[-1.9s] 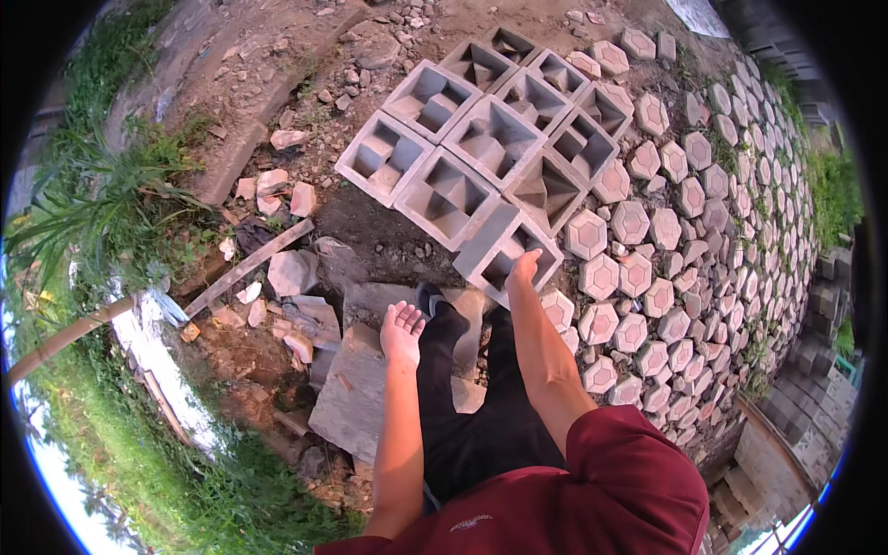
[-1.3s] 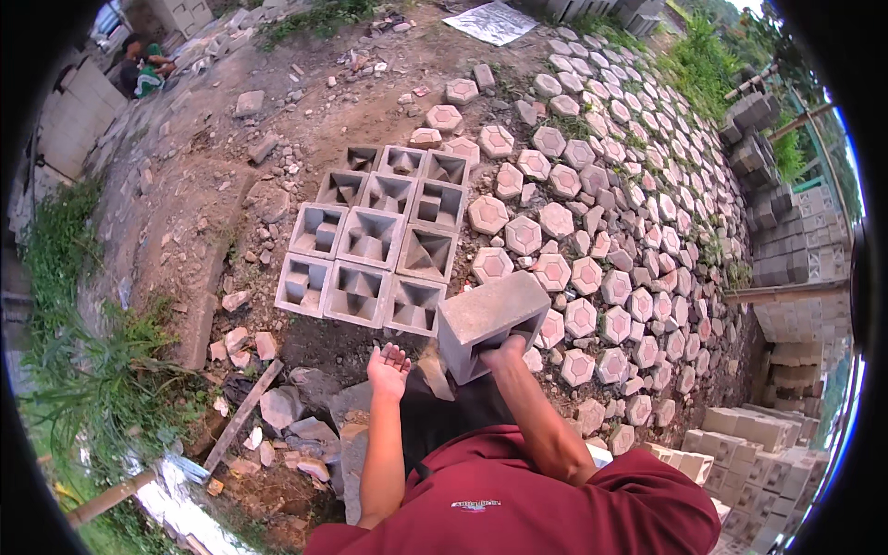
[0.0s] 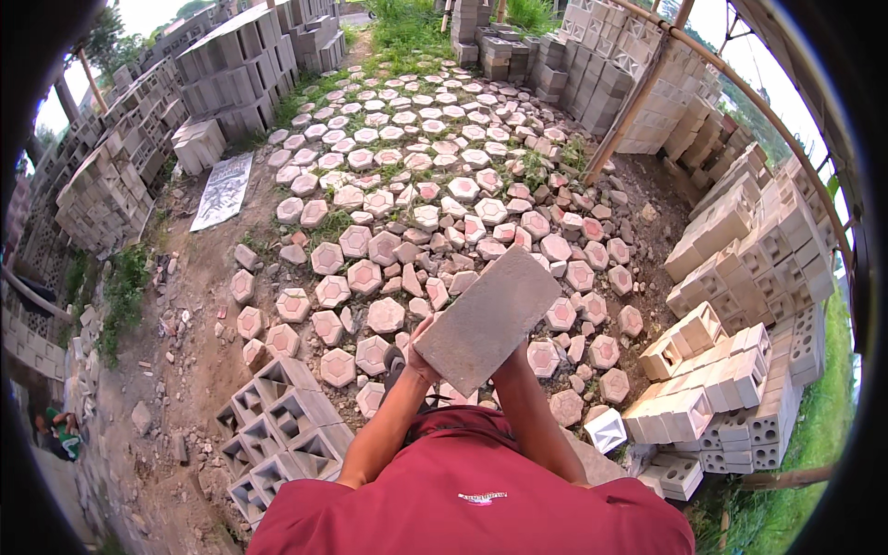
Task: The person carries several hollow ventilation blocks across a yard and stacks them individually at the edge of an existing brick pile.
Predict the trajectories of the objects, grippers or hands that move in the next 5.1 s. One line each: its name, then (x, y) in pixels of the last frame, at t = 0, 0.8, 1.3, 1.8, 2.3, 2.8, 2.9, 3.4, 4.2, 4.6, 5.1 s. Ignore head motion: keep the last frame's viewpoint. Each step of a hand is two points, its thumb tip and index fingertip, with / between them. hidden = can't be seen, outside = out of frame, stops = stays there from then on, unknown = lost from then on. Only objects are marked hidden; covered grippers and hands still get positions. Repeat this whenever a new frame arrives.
gray square hollow ventilation block: (487, 319) (416, 167) (442, 108) (454, 106) (443, 72) (455, 60) (460, 56) (465, 42) (476, 29) (488, 41) (505, 48)
left hand: (427, 319)/(454, 314) (368, 149)/(383, 149) (410, 84)/(424, 95) (428, 80)/(441, 94) (421, 55)/(431, 64) (436, 46)/(444, 53) (439, 42)/(447, 48) (448, 29)/(455, 35) (465, 19)/(469, 25) (476, 35)/(479, 39) (501, 43)/(498, 49)
right hand: (509, 301)/(486, 292) (468, 147)/(452, 151) (481, 97)/(467, 103) (489, 92)/(478, 102) (473, 61)/(465, 70) (484, 52)/(474, 58) (485, 49)/(476, 54) (488, 35)/(480, 39) (495, 26)/(490, 29) (506, 39)/(501, 44) (509, 47)/(509, 53)

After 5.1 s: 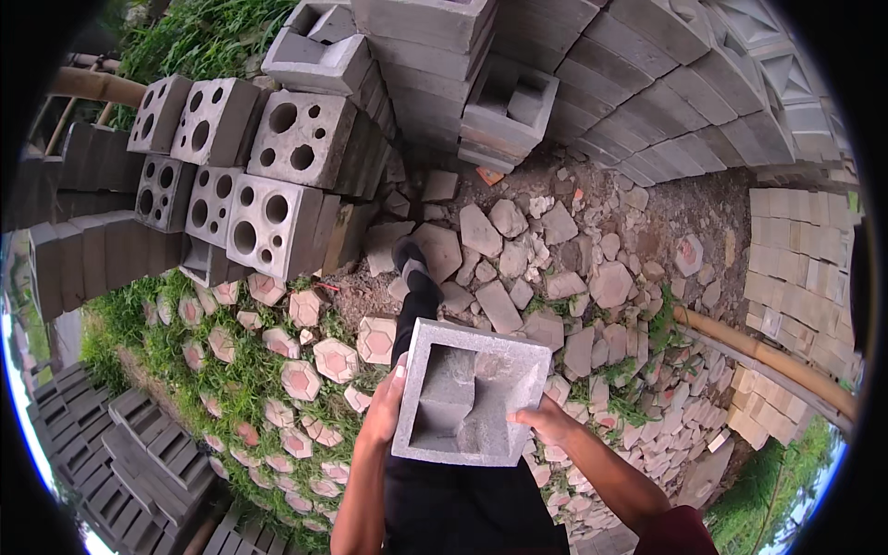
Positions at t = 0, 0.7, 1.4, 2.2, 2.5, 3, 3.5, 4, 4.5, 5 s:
gray square hollow ventilation block: (469, 395) (514, 182) (519, 108) (513, 99) (513, 99) (513, 99) (513, 99) hidden hidden hidden
left hand: (403, 371)/(407, 361) (418, 163)/(449, 171) (458, 109)/(475, 100) (479, 119)/(492, 133) (491, 184)/(494, 200) (500, 278)/(495, 287) (574, 495)/(563, 490) (589, 549)/(579, 545) (676, 542)/(669, 537) outside/(643, 551)
right hand: (511, 417)/(501, 389) (549, 216)/(544, 206) (550, 122)/(549, 126) (586, 129)/(579, 133) (573, 261)/(565, 259) (517, 354)/(518, 345) outside outside outside outside

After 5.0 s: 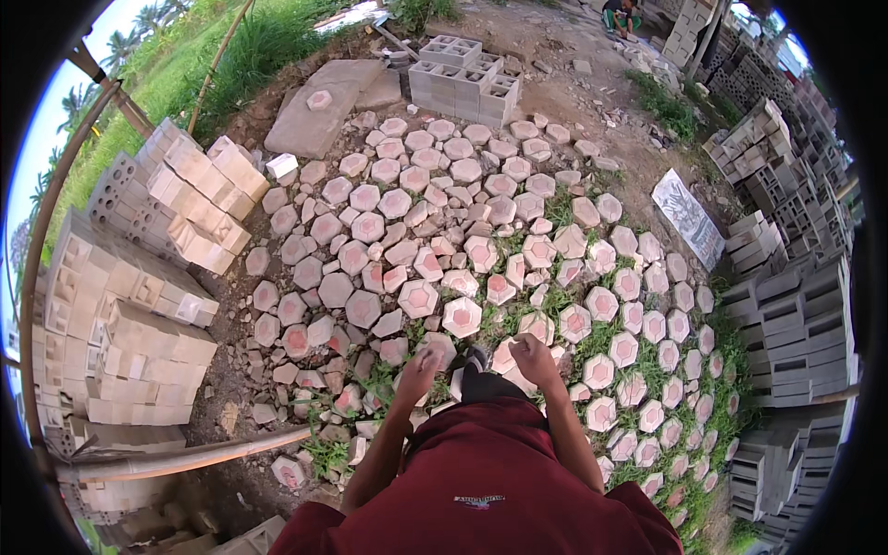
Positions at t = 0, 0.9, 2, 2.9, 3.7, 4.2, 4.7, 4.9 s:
left hand: (437, 355)/(439, 354) (363, 162)/(367, 167) (357, 82)/(362, 86) (355, 39)/(358, 43) (377, 18)/(378, 22) outside (426, 5)/(427, 8) (436, 6)/(436, 10)
right hand: (514, 346)/(518, 339) (420, 173)/(426, 172) (385, 71)/(388, 76) (383, 41)/(385, 44) (386, 22)/(390, 26) (406, 6)/(404, 9) (433, 9)/(432, 12) (439, 12)/(438, 14)

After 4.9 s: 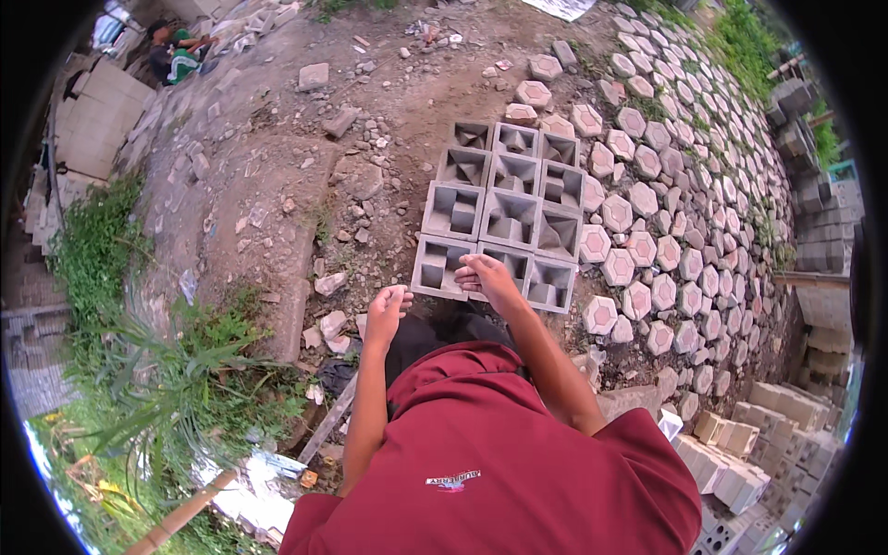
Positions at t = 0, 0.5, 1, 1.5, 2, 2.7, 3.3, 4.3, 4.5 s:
gray square hollow ventilation block: (506, 269) (506, 269) (496, 282) (495, 282) (495, 280) (521, 308) (558, 368) (703, 379) (717, 365)
left hand: (401, 288)/(407, 289) (435, 287)/(433, 290) (454, 300)/(454, 303) (437, 301)/(437, 305) (425, 316)/(423, 321) (439, 299)/(445, 309) (533, 340)/(550, 366) (704, 313)/(701, 331) (721, 307)/(716, 323)
right hand: (472, 255)/(464, 263) (513, 303)/(500, 301) (517, 297)/(499, 297) (511, 287)/(490, 300) (508, 278)/(497, 289) (537, 324)/(529, 312) (595, 430)/(573, 382) (736, 421)/(727, 395) (743, 400)/(732, 378)

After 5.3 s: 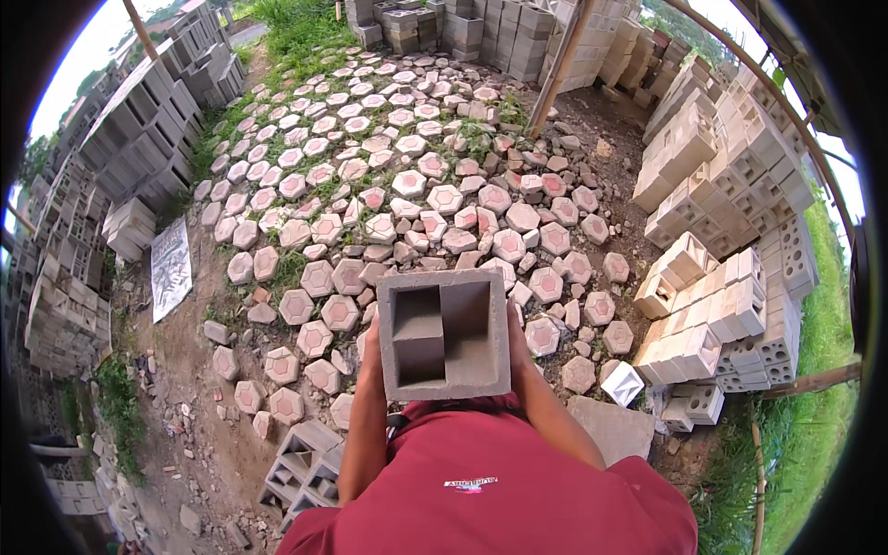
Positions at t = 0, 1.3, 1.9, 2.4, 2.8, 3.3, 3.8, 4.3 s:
gray square hollow ventilation block: (444, 333) (404, 17) outside outside outside outside outside (467, 1)
left hand: (381, 312)/(403, 309) (378, 42)/(392, 51) (394, 9)/(403, 20) (408, 2)/(412, 12) (412, 7)/(409, 16) (418, 17)/(424, 24) (439, 18)/(446, 23) (449, 19)/(456, 25)
right hand: (513, 300)/(479, 305) (434, 47)/(428, 59) (431, 15)/(430, 19) (428, 10)/(428, 12) (425, 18)/(426, 23) (448, 20)/(449, 24) (463, 17)/(464, 20) (473, 19)/(474, 22)

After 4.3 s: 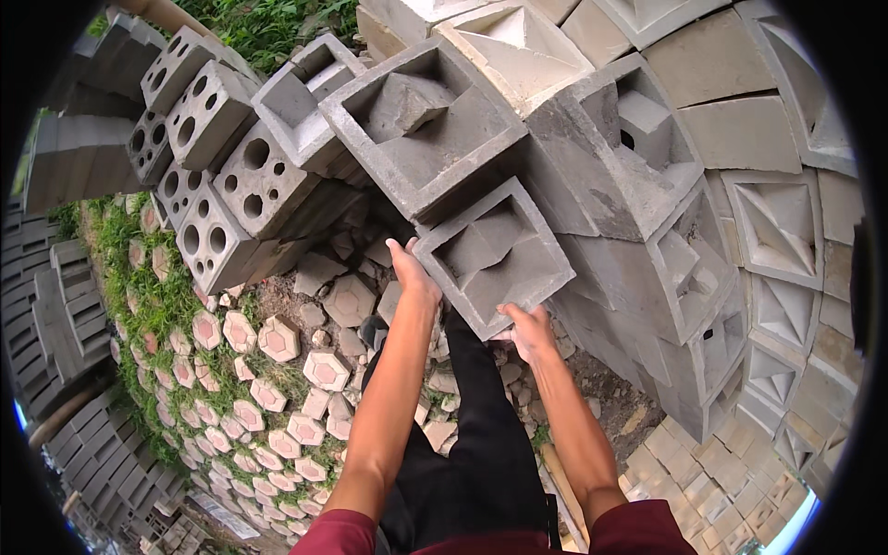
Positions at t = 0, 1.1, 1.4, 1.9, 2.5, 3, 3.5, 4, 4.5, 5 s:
gray square hollow ventilation block: (494, 258) (494, 242) (498, 241) outside stops
left hand: (388, 237)/(420, 234) (414, 241)/(435, 227) (423, 242)/(434, 232) (335, 413)/(347, 400) (320, 531)/(324, 515) (262, 545)/(260, 533) outside outside outside outside
right hand: (503, 307)/(503, 295) (507, 281)/(510, 274) (517, 279)/(517, 278) (335, 384)/(343, 370) (278, 503)/(273, 488) (225, 520)/(225, 513) (240, 552)/(237, 547) outside outside outside

